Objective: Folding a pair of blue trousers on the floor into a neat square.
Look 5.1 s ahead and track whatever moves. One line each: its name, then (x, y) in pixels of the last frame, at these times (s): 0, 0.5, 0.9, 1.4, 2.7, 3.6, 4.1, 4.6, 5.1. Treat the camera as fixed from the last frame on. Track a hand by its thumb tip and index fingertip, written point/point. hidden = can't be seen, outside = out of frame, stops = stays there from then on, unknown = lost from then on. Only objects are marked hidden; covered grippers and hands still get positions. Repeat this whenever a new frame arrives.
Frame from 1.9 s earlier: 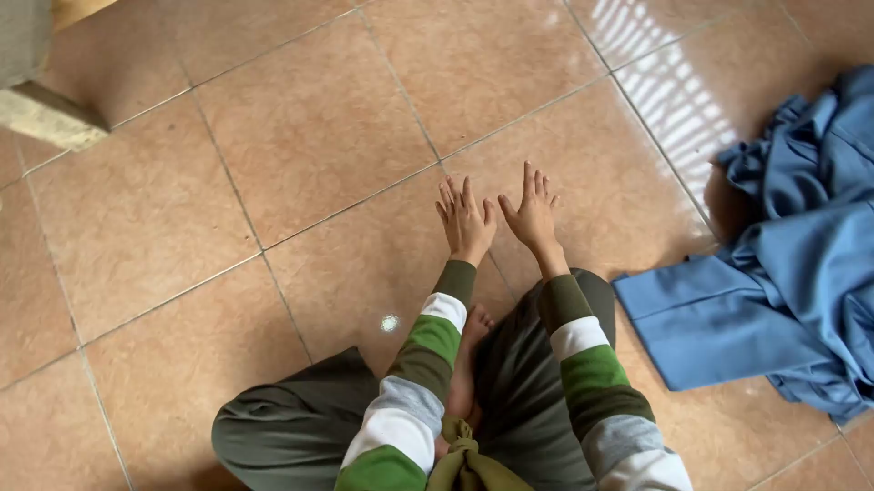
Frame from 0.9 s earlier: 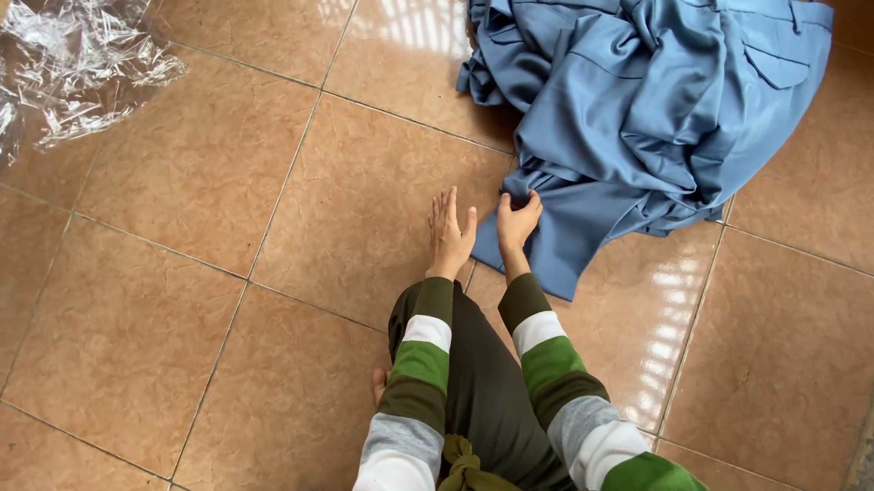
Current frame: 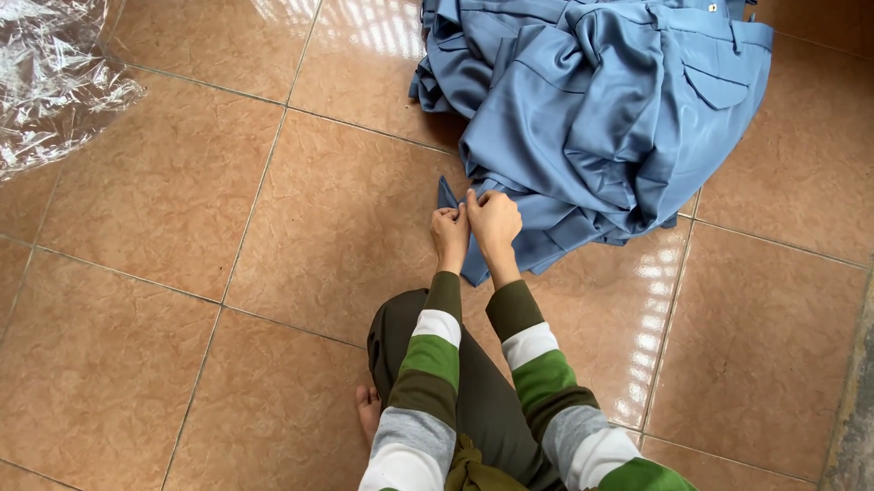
blue trousers: (608, 116) (593, 121) (577, 154) (550, 164) (422, 185) (263, 246) (133, 392) (162, 412) (189, 401)
left hand: (465, 206)/(467, 222) (437, 193)/(437, 195) (392, 195)/(366, 190) (376, 200)/(340, 202) (380, 228)/(378, 212) (250, 310)/(246, 314) (165, 466)/(141, 450) (160, 468)/(159, 480) (212, 447)/(218, 459)
right hand: (472, 191)/(478, 212) (482, 190)/(479, 181) (426, 229)/(430, 212) (506, 150)/(500, 156) (438, 208)/(419, 230) (356, 244)/(367, 256) (231, 365)/(260, 353) (233, 391)/(265, 368) (270, 366)/(290, 327)

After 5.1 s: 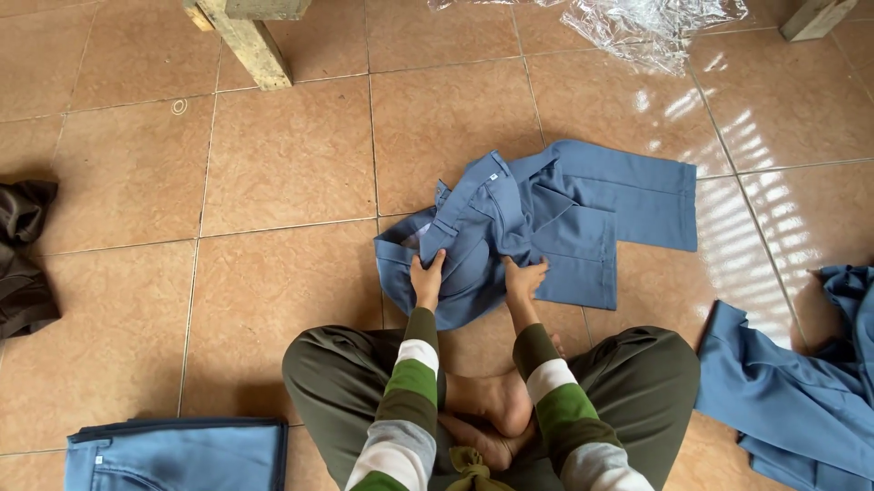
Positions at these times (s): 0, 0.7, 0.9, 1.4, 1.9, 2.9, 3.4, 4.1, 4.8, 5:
blue trousers: (519, 225) (533, 224) (532, 228) (535, 227) (525, 228) (540, 225) (526, 224) (528, 215) (532, 189) (529, 190)
left hand: (444, 246)/(422, 250) (470, 254)/(467, 277) (443, 233)/(420, 229) (446, 251)/(406, 252) (443, 240)/(419, 249) (481, 227)/(472, 201) (447, 174)/(467, 170) (449, 156)/(454, 142) (438, 124)/(436, 93) (449, 122)/(441, 96)
right hand: (506, 256)/(542, 258) (510, 247)/(524, 237) (518, 259)/(540, 235) (508, 226)/(532, 198) (519, 237)/(526, 216) (544, 254)/(550, 244) (548, 280)/(529, 233) (539, 206)/(558, 188) (496, 253)/(498, 199) (468, 260)/(464, 214)

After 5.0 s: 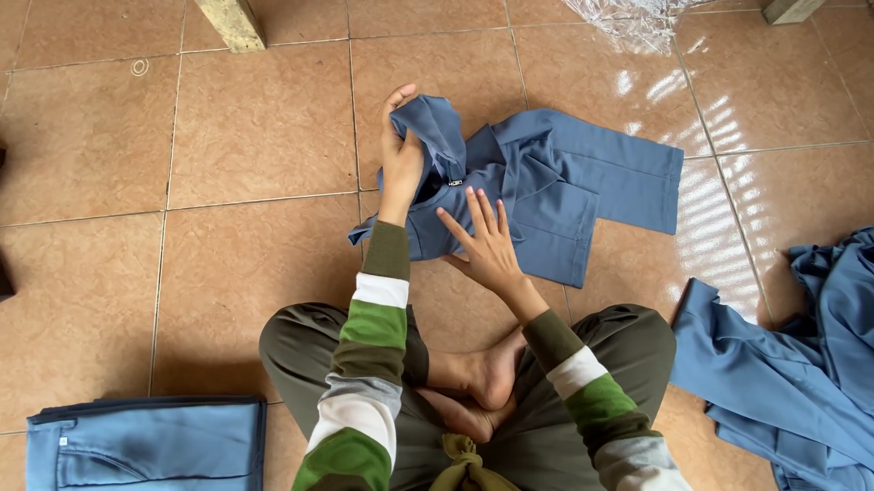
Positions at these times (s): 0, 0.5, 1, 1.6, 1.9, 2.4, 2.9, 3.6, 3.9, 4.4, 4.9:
blue trousers: (505, 184) (509, 191) (511, 198) (516, 198) (512, 199) (499, 210) (514, 205) (512, 185) (501, 196) (476, 201) (421, 200)
left hand: (422, 115)/(413, 89) (417, 148)/(436, 128) (461, 176)/(476, 160) (464, 184)/(462, 140) (437, 166)/(438, 159) (346, 147)/(346, 158) (429, 169)/(378, 156) (350, 210)/(349, 209) (333, 248)/(330, 236) (432, 254)/(405, 229) (365, 244)/(331, 208)
right hand: (446, 256)/(441, 209) (495, 211)/(490, 206) (506, 166)/(506, 172) (484, 176)/(490, 169) (484, 210)/(482, 181) (509, 224)/(536, 221) (599, 169)/(598, 147) (530, 238)/(530, 222) (517, 254)/(513, 244) (498, 263)/(491, 239) (540, 268)/(540, 246)

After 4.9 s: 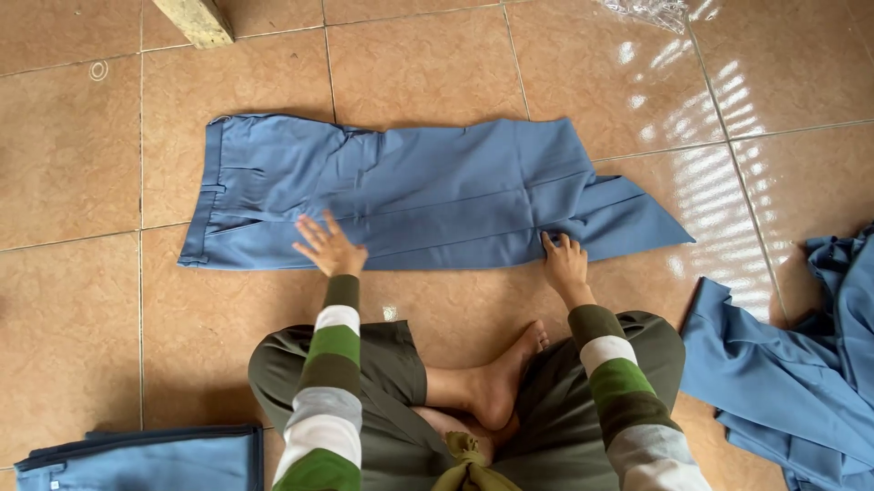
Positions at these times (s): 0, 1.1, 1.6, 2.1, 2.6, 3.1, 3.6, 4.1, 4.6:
blue trousers: (417, 194) (338, 195) (328, 201) (338, 203) (342, 200) (343, 202) (341, 198) (355, 203) (359, 203)
left hand: (360, 244)/(321, 210) (426, 248)/(393, 224) (428, 253)/(398, 230) (424, 254)/(397, 230) stops
right hand: (545, 259)/(544, 236) (517, 248)/(533, 225) (539, 230)/(558, 226) (464, 227)/(490, 180) (477, 212)/(499, 174) (503, 190)/(507, 178) (491, 163)/(516, 138) (547, 222)/(555, 217) (540, 222)/(563, 200)

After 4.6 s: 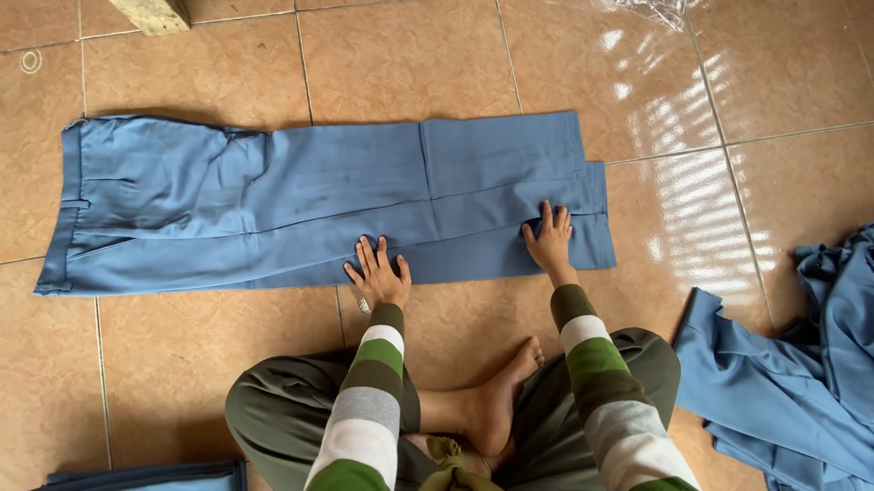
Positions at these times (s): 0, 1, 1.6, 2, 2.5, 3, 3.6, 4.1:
blue trousers: (335, 205) (340, 207) (345, 210) stops
left hand: (399, 258)/(381, 237) (390, 256)/(386, 246) (394, 251)/(392, 251) (426, 277)/(407, 255) (412, 276)/(402, 275) (423, 247)/(395, 214) stops
right hand: (523, 225)/(546, 202) (547, 260)/(561, 243) (567, 231)/(586, 217) (567, 247)/(588, 234) (526, 236)/(550, 214) (475, 249)/(502, 223) (445, 231)/(455, 202) (556, 207)/(577, 189)

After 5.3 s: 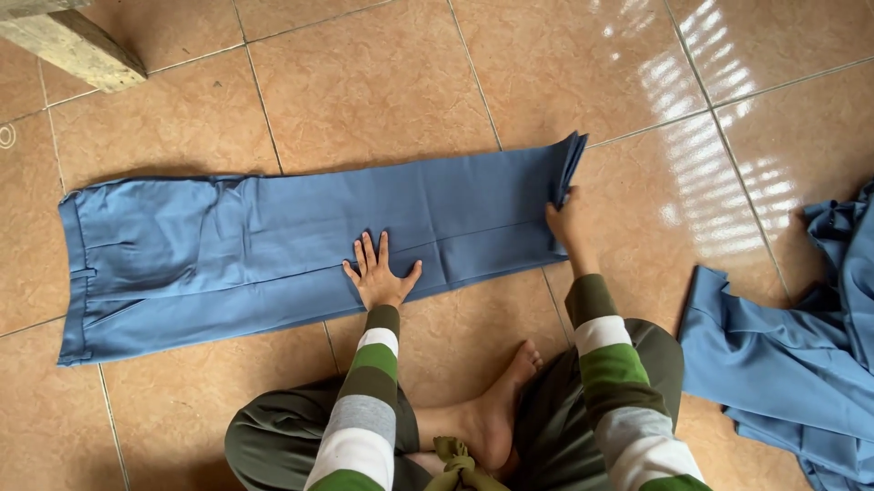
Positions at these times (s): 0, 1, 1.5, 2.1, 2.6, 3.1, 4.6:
blue trousers: (328, 245) (305, 252) (374, 243) (370, 244) (363, 247) (404, 234) (363, 251)
left hand: (418, 262)/(384, 232) (424, 267)/(385, 237) (419, 268)/(405, 244) (404, 272)/(380, 248) (411, 274)/(386, 248) (412, 277)/(393, 251) (387, 284)/(370, 249)
right hand: (549, 206)/(566, 193) (454, 230)/(476, 206) (524, 216)/(543, 194) (493, 225)/(500, 212) (447, 247)/(462, 220) (491, 230)/(502, 205) (496, 233)/(512, 201)

